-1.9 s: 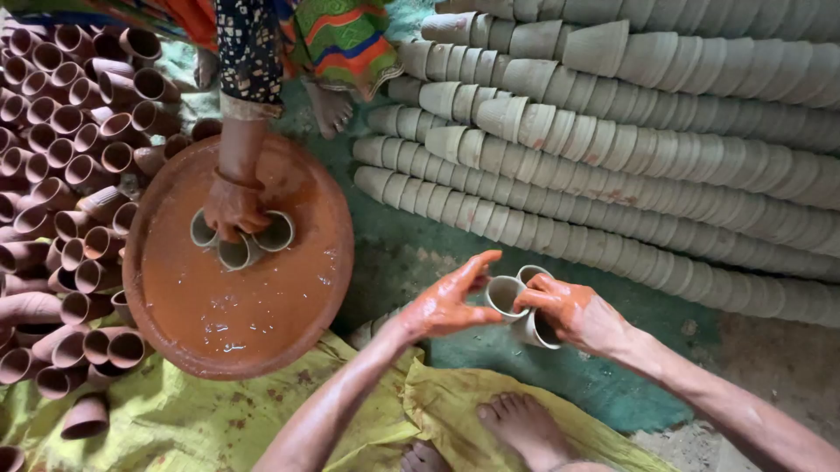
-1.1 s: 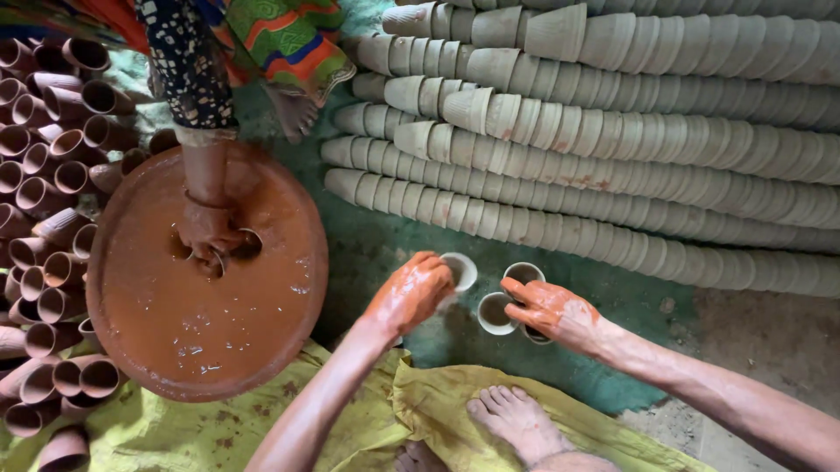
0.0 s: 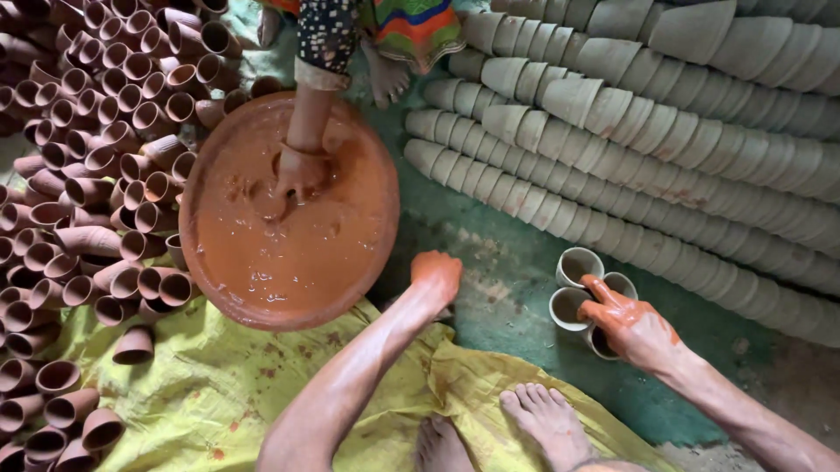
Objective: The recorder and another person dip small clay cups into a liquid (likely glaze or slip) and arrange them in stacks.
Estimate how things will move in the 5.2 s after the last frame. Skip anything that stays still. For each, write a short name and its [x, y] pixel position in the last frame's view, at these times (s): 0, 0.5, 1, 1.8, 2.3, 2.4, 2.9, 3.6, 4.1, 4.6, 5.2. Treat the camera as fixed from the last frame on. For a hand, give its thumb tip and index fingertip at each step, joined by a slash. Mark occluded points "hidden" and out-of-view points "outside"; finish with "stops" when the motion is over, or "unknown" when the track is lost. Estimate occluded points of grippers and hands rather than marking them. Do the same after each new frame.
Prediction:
bunch of small clay cups: [596, 312] [595, 311] [601, 309] [603, 308] [611, 312] [610, 314] [632, 324] [635, 325] [632, 326] [636, 319] [635, 319]
small clay cup: [579, 269] [580, 267] [585, 267] [586, 266] [595, 270] [593, 271] [622, 278] [622, 278] [619, 280] [626, 273] [625, 272]
small clay cup: hidden [485, 260] [525, 276] stops
small clay cup: hidden hidden hidden [404, 302] [456, 317] [467, 321] [532, 340] [541, 315] stops
left hand: [447, 278]/[447, 279] [468, 256]/[468, 246] [466, 270]/[465, 251] [507, 263]/[505, 262] [419, 293]/[418, 300] [431, 296]/[429, 299] [525, 323]/[524, 321] [518, 111]/[529, 90] [488, 119]/[504, 99] [475, 341]/[473, 326] [491, 325]/[519, 312]
right hand: [605, 324]/[586, 310] [608, 325]/[587, 310] [608, 323]/[593, 311] [611, 327]/[594, 311] [620, 334]/[600, 314] [617, 329]/[600, 316] [646, 340]/[626, 321] [634, 337]/[624, 320] [633, 338]/[624, 325] [640, 335]/[622, 316] [638, 332]/[624, 317]

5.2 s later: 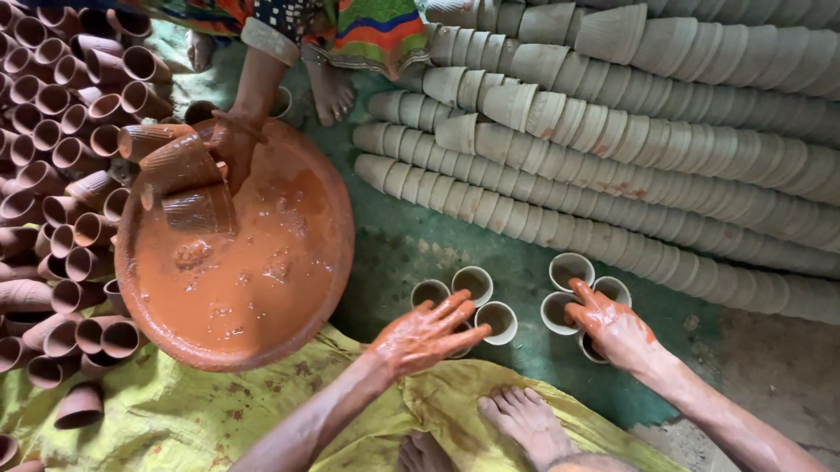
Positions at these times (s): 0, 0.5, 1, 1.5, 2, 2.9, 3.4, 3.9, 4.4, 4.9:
bunch of small clay cups: [587, 316] [585, 314] [582, 312] [573, 304] [567, 310] [367, 205] [343, 201] stops
small clay cup: [571, 273] [569, 271] [564, 269] [555, 265] [550, 270] [331, 171] [308, 165] [312, 162] stops
small clay cup: [471, 286] [466, 287] [466, 297] [465, 311] [340, 328] [212, 248] [230, 244] [245, 240] [243, 241] [240, 225]
small clay cup: [430, 296] [425, 301] [428, 331] [433, 379] [296, 329] [183, 287] [202, 279] [218, 272] hidden hidden
small clay cup: [495, 323] [490, 324] [464, 285] [417, 264] [394, 338] [259, 253] [272, 250] [285, 245] hidden hidden
small clay cup: [454, 344] [453, 341] [455, 330] [395, 313] [373, 380] [250, 283] [265, 278] [278, 272] [275, 265] [271, 255]
left hand: [452, 342]/[478, 325] [460, 330]/[465, 326] [445, 319]/[457, 300] [404, 305]/[417, 275] [367, 358]/[391, 345] [246, 263]/[254, 251] [256, 261]/[268, 256] [268, 255]/[277, 252] [274, 252]/[281, 247] [229, 248]/[240, 232]
right hand: [591, 328]/[576, 316] [590, 327]/[570, 312] [585, 323]/[572, 312] [581, 317]/[558, 302] [576, 317]/[559, 310] [378, 209]/[357, 207] [349, 205]/[328, 208] [358, 200]/[333, 204] stops

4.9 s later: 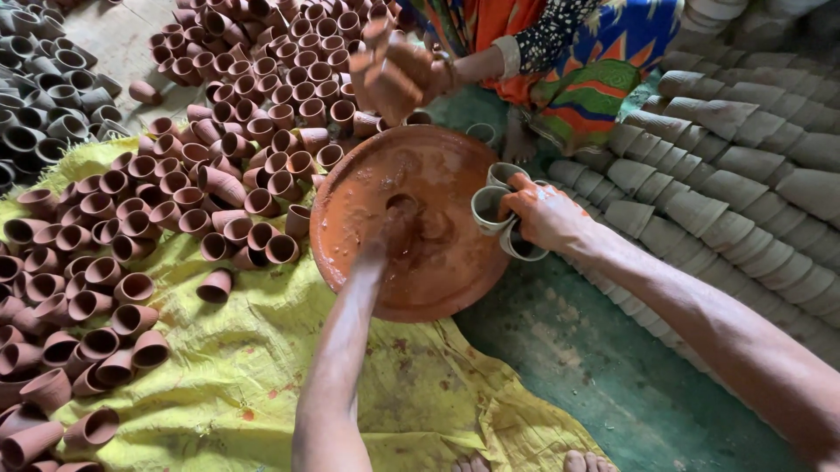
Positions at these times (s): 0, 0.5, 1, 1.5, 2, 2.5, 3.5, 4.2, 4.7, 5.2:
bunch of small clay cups: [516, 218] [518, 213] [513, 213] [513, 215] [512, 215] [512, 214] [508, 213] [496, 221] [463, 234] [455, 243]
small clay cup: [507, 177] [509, 172] [505, 171] [505, 173] [503, 172] [503, 174] [499, 174] [487, 184] [458, 196] hidden
small clay cup: [400, 206] hidden hidden hidden hidden hidden [380, 143] [392, 156] [405, 151] [418, 156]
small clay cup: hidden hidden [422, 233] [427, 211] hidden hidden [403, 180] [407, 195] [420, 201] [429, 207]
small clay cup: hidden hidden [400, 178] [390, 164] [395, 166] [401, 167] [337, 146] [345, 152] [352, 143] [364, 148]
small clay cup: [411, 239] [415, 229] [409, 206] [400, 190] [418, 203] [410, 207] [357, 179] [363, 187] [372, 189] [384, 195]
left hand: [377, 220]/[389, 212] [407, 214]/[415, 202] [393, 207]/[399, 191] [394, 187]/[401, 172] [401, 198]/[404, 181] [398, 203]/[403, 186] [362, 212]/[362, 195] [352, 187]/[351, 168] [355, 181]/[361, 162] [362, 184]/[362, 162]
right hand: [527, 223]/[504, 215] [528, 219]/[504, 213] [525, 216]/[500, 210] [526, 218]/[501, 213] [524, 220]/[498, 212] [522, 219]/[501, 212] [516, 218]/[497, 214] [503, 227]/[482, 218] [464, 236]/[449, 227] [453, 245]/[440, 229]

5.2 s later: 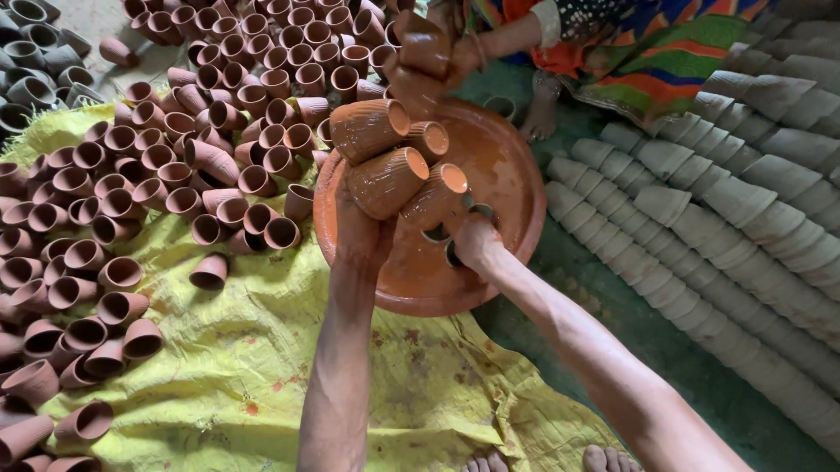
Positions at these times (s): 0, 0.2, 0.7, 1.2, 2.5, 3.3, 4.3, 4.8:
bunch of small clay cups: [458, 231] [455, 230] [449, 228] [444, 227] [442, 222] [444, 169] [449, 163] [458, 159]
small clay cup: [425, 140] [423, 139] [428, 133] [427, 131] [404, 132] [369, 149] [365, 165] [360, 160]
small clay cup: [434, 195] [432, 194] [437, 191] [439, 189] [417, 186] [383, 194] [374, 210] [373, 205]
small clay cup: [367, 128] [366, 128] [368, 121] [367, 119] [347, 123] [318, 144] [316, 155] [312, 152]
small clay cup: [387, 181] [385, 181] [388, 178] [388, 176] [374, 172] [344, 184] [332, 197] [330, 192]
left hand: [365, 168]/[365, 144] [358, 166]/[360, 142] [355, 157]/[358, 135] [367, 163]/[367, 137] [354, 162]/[351, 135] [320, 173]/[319, 153] [328, 181]/[331, 162] [314, 180]/[322, 162]
right hand: [457, 233]/[444, 215] [456, 232]/[447, 213] [448, 240]/[451, 226] [451, 231]/[448, 225] [454, 209]/[444, 200] [462, 155]/[446, 157] [476, 146]/[452, 151] [484, 146]/[460, 145]

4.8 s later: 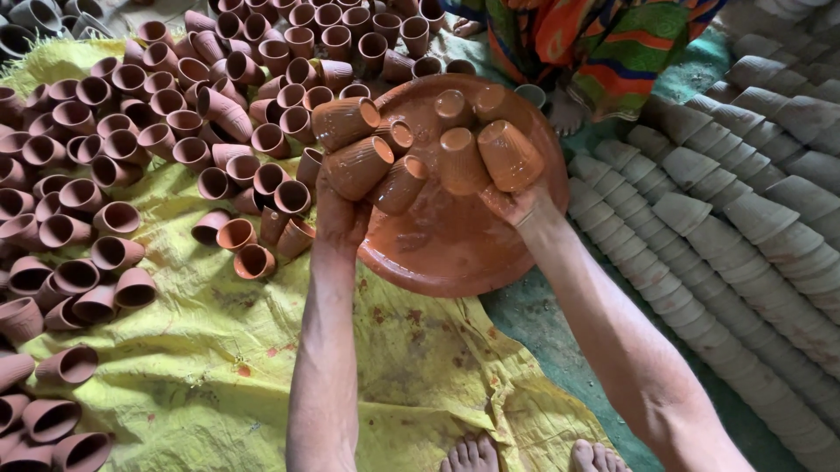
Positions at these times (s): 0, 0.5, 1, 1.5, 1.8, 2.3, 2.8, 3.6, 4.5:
bunch of small clay cups: [488, 149] [489, 149] [479, 181] [479, 179] [490, 162] [503, 158] [503, 159] [508, 159] [483, 162]
small clay cup: [453, 109] [454, 106] [473, 139] [465, 134] [460, 131] [474, 116] [476, 115] [477, 114] [448, 124]
small clay cup: [394, 136] [396, 134] [409, 149] [407, 145] [405, 142] [414, 124] [416, 122] [424, 120] [413, 133]
small clay cup: [400, 185] [403, 183] [410, 195] [411, 190] [412, 188] [422, 174] [422, 174] [424, 175] [413, 184]
small clay cup: [345, 122] [347, 119] [372, 127] [405, 139] [358, 131] [363, 117] [364, 111] [371, 107] [361, 115]
small clay cup: [358, 167] [361, 165] [383, 173] [406, 186] [371, 172] [375, 161] [375, 157] [377, 155] [368, 163]
left hand: [344, 151]/[354, 133] [347, 147]/[358, 131] [364, 152]/[364, 127] [396, 175]/[397, 154] [361, 158]/[368, 143] [373, 156]/[381, 141] [372, 152]/[383, 137] [378, 153]/[386, 135] [372, 157]/[375, 142]
right hand: [518, 139]/[493, 136] [522, 135]/[498, 131] [491, 186]/[475, 168] [496, 172]/[480, 161] [518, 150]/[495, 145] [525, 142]/[509, 136] [528, 145]/[510, 137] [534, 142]/[515, 124] [514, 160]/[491, 154]

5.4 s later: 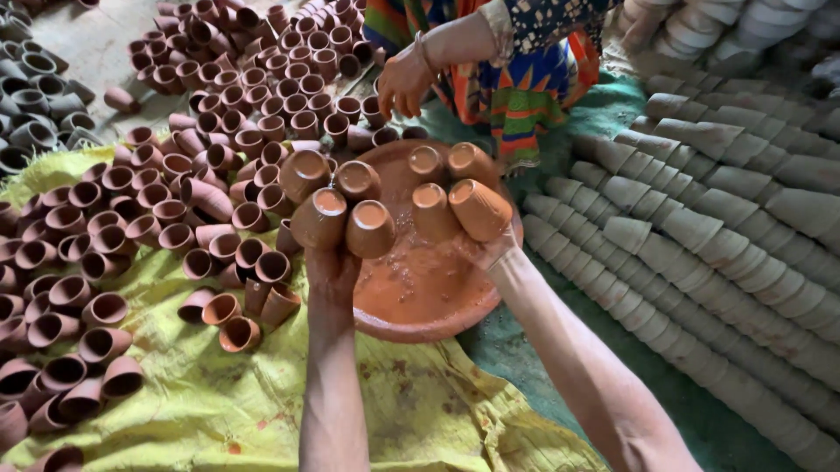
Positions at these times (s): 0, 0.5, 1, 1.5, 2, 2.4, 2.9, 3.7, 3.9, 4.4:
bunch of small clay cups: [463, 201] [458, 189] [471, 177] [464, 176] [462, 187] [460, 204] [458, 205] [459, 190] [456, 198] [456, 204]
small clay cup: [427, 164] [421, 149] [431, 140] [426, 141] [426, 154] [428, 177] [426, 179] [415, 169] [410, 181] [407, 186]
small clay cup: [356, 181] [350, 156] [338, 143] [334, 141] [342, 152] [366, 174] [363, 180] [342, 160] [355, 170] [344, 175]
small clay cup: [370, 228] [366, 211] [358, 197] [355, 191] [361, 200] [379, 219] [376, 220] [361, 208] [368, 216] [358, 220]
small clay cup: [304, 174] [289, 148] [277, 136] [272, 135] [285, 149] [317, 170] [316, 175] [292, 159] [306, 169] [292, 172]
small clay cup: [319, 218] [309, 199] [299, 189] [298, 184] [309, 191] [335, 208] [333, 211] [314, 200] [324, 207] [313, 212]
left hand: [321, 212]/[323, 194] [350, 210]/[329, 186] [378, 206]/[362, 184] [324, 184]/[332, 163] [300, 181]/[306, 160] [326, 192]/[322, 175] [329, 191]/[325, 172] [315, 194]/[316, 174] stops
right hand: [491, 194]/[467, 190] [491, 178]/[461, 174] [498, 166]/[464, 163] [489, 192]/[465, 189] [482, 185]/[458, 180] [477, 186]/[460, 178] [475, 182]/[458, 179] [471, 181]/[448, 181] [479, 181]/[448, 186] [466, 190]/[440, 198]

